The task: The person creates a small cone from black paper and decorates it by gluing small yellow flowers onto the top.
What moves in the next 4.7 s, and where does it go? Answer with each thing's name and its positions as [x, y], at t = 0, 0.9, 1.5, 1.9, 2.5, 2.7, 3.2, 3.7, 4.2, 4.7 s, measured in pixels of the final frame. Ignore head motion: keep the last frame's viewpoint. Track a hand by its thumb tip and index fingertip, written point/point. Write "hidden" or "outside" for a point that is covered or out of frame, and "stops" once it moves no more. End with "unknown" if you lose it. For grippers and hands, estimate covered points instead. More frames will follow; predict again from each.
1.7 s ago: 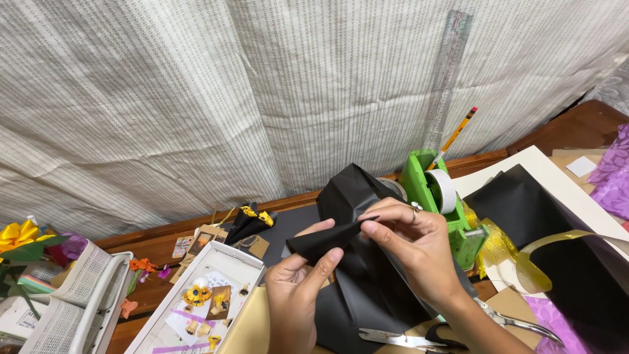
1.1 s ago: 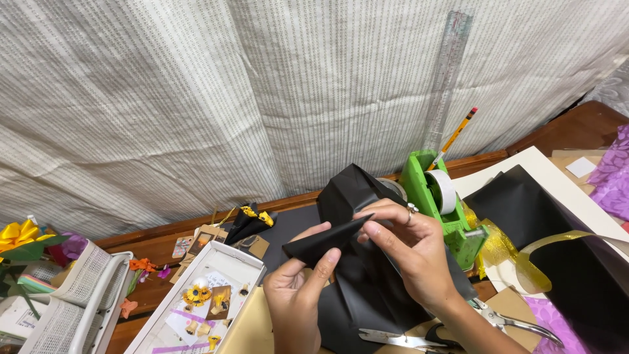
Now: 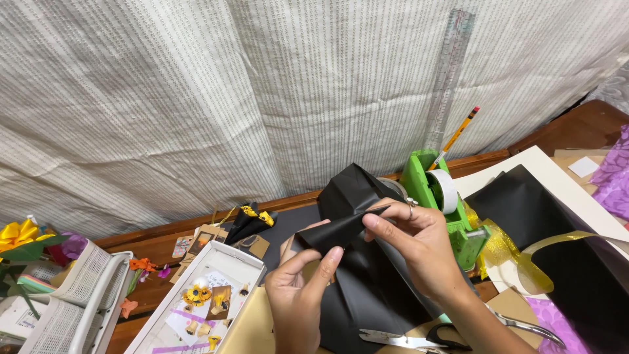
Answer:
small black paper cone: [332, 232] [343, 236] [333, 245] [321, 243] [307, 256] [309, 267] [314, 284] [314, 246] [295, 253] [349, 265]
left hand: [339, 252]/[336, 269] [346, 255]/[341, 276] [303, 244]/[286, 247] [339, 258]/[313, 219] [329, 267]/[302, 237] [330, 281]/[305, 253] [340, 296]/[313, 266] [348, 286]/[338, 227] [324, 265]/[347, 241] [362, 292]/[386, 282]
right hand: [366, 221]/[370, 236] [390, 211]/[383, 216] [371, 216]/[373, 233] [365, 212]/[360, 206] [389, 222]/[364, 211] [367, 271]/[370, 221] [375, 274]/[378, 263] [365, 278]/[364, 272] [354, 280]/[347, 277] [380, 245]/[364, 230]

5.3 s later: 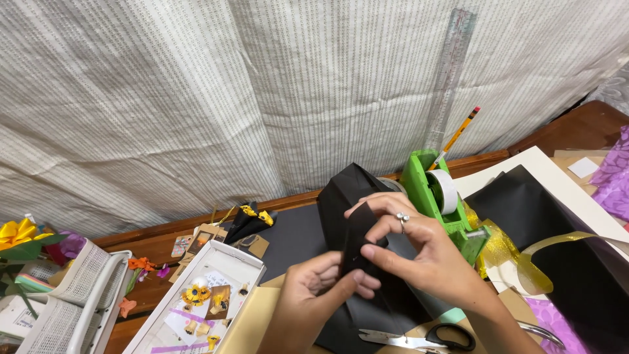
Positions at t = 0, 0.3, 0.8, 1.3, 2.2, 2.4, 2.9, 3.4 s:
small black paper cone: [359, 243] [349, 248] [345, 251] [346, 251] [350, 247] [343, 231] [364, 235] [369, 237]
left hand: [362, 274]/[370, 265] [350, 263]/[359, 254] [352, 266]/[359, 247] [351, 267]/[356, 242] [342, 262]/[348, 247] [329, 252]/[343, 239] [358, 270]/[362, 241] [363, 267]/[364, 281]
right hand: [364, 248]/[370, 255] [362, 244]/[364, 212] [353, 251]/[357, 241] [352, 250]/[358, 243] [377, 236]/[383, 235] [496, 199]/[483, 206] [366, 238]/[366, 237] [369, 248]/[371, 249]

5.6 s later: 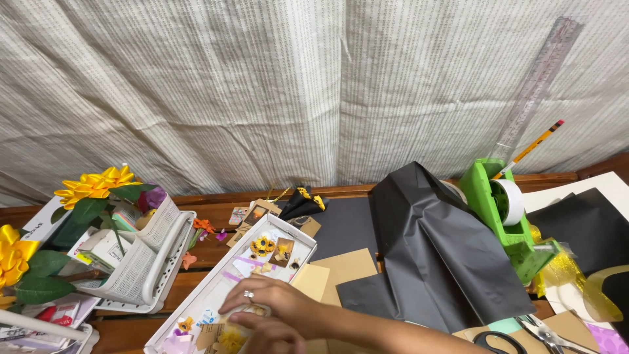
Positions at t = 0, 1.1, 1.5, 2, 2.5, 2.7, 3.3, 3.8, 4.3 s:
small black paper cone: hidden [483, 265] [540, 274] [560, 280] [550, 281] [435, 293] [280, 237] [246, 258] [248, 256]
bunch of small yellow flowers: [261, 246] [261, 246] [261, 246] [261, 246] [261, 246] [261, 246] hidden hidden [309, 219]
left hand: [277, 347]/[288, 344] [212, 306]/[211, 284] [213, 316]/[212, 292] unknown
right hand: [236, 315]/[223, 314] [474, 298]/[461, 284] [524, 306]/[510, 292] [544, 317]/[536, 292] [532, 319]/[528, 305] [442, 325]/[428, 299] [329, 254]/[321, 241] [255, 246]/[252, 242] [319, 226]/[311, 216]

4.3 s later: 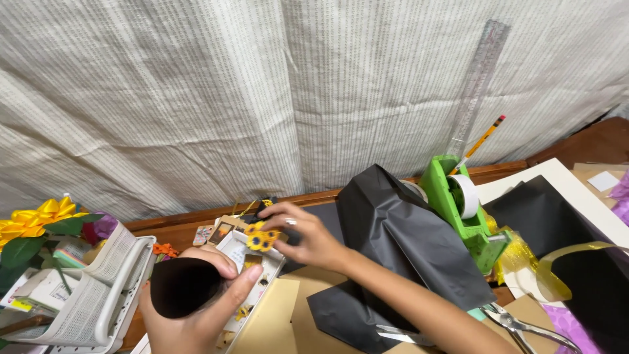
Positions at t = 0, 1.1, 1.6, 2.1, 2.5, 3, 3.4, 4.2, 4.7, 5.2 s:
small black paper cone: [185, 287] [360, 292] [359, 288] [361, 296] [363, 289] [357, 295] [366, 296] [369, 296] stops
bunch of small yellow flowers: [260, 236] [403, 295] [373, 297] [377, 291] [370, 298] [388, 312] [393, 293] [392, 285] [394, 285] [395, 281]
left hand: [256, 270]/[234, 277] [402, 306]/[381, 296] [403, 316]/[383, 294] [405, 312]/[382, 292] [403, 313]/[386, 289] [390, 308]/[377, 298] [394, 293]/[381, 292] [395, 302]/[382, 286] [398, 302]/[381, 288] [407, 300]/[386, 281]
right hand: [273, 241]/[263, 232] [411, 296]/[419, 281] [395, 304]/[387, 270] [398, 298]/[393, 278] [412, 302]/[381, 293] [388, 326]/[389, 288] [394, 286]/[400, 278] [394, 270]/[404, 273] [392, 267]/[403, 280] [395, 263]/[406, 277]

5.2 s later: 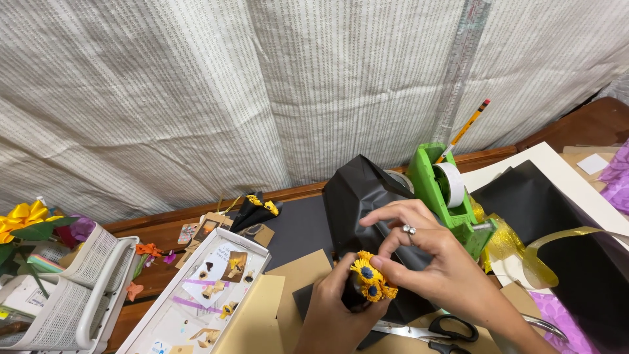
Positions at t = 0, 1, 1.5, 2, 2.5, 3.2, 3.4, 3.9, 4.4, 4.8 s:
small black paper cone: [355, 292] [357, 281] [358, 293] [361, 290] [359, 286] [345, 276] [349, 279] [348, 278] [345, 282] [344, 285]
bunch of small yellow flowers: [371, 277] [356, 298] [360, 300] [366, 289] [364, 265] [346, 250] [346, 252] [353, 263] [353, 268] [350, 273]
left hand: [390, 295]/[369, 276] [397, 310]/[372, 289] [392, 308]/[384, 294] [403, 323]/[393, 268] [349, 253]/[391, 269] [322, 243]/[361, 252] [327, 243]/[366, 263] [356, 286]/[364, 259] [377, 296]/[373, 275] [382, 293]/[369, 288]
right hand: [372, 259]/[385, 273] [399, 291]/[370, 291] [391, 325]/[346, 306] [365, 256]/[369, 264] [367, 234]/[368, 247] [356, 274]/[356, 250] [366, 269]/[353, 252] [379, 277]/[362, 270] [378, 281]/[363, 264] [377, 279]/[359, 262]

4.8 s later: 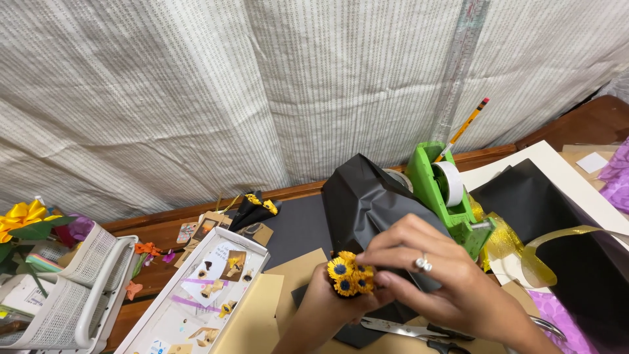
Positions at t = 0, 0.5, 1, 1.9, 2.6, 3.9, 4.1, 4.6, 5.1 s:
bunch of small yellow flowers: [350, 273] [353, 284] [351, 299] [340, 293] [351, 297] [351, 293] [348, 294] [351, 253] [353, 255]
left hand: [382, 293]/[369, 288] [389, 304]/[374, 277] [375, 293]/[369, 288] [375, 291]/[363, 284] [379, 299]/[367, 289] [382, 298]/[369, 287] [393, 295]/[363, 288] [375, 295]/[373, 253] [365, 278]/[380, 255]
right hand: [377, 280]/[359, 262] [357, 302]/[347, 281] [361, 317]/[374, 293] [361, 310]/[370, 301] [350, 310]/[364, 281] [345, 309]/[343, 295] [369, 307]/[361, 263] [383, 245]/[373, 230] [384, 244]/[372, 231]

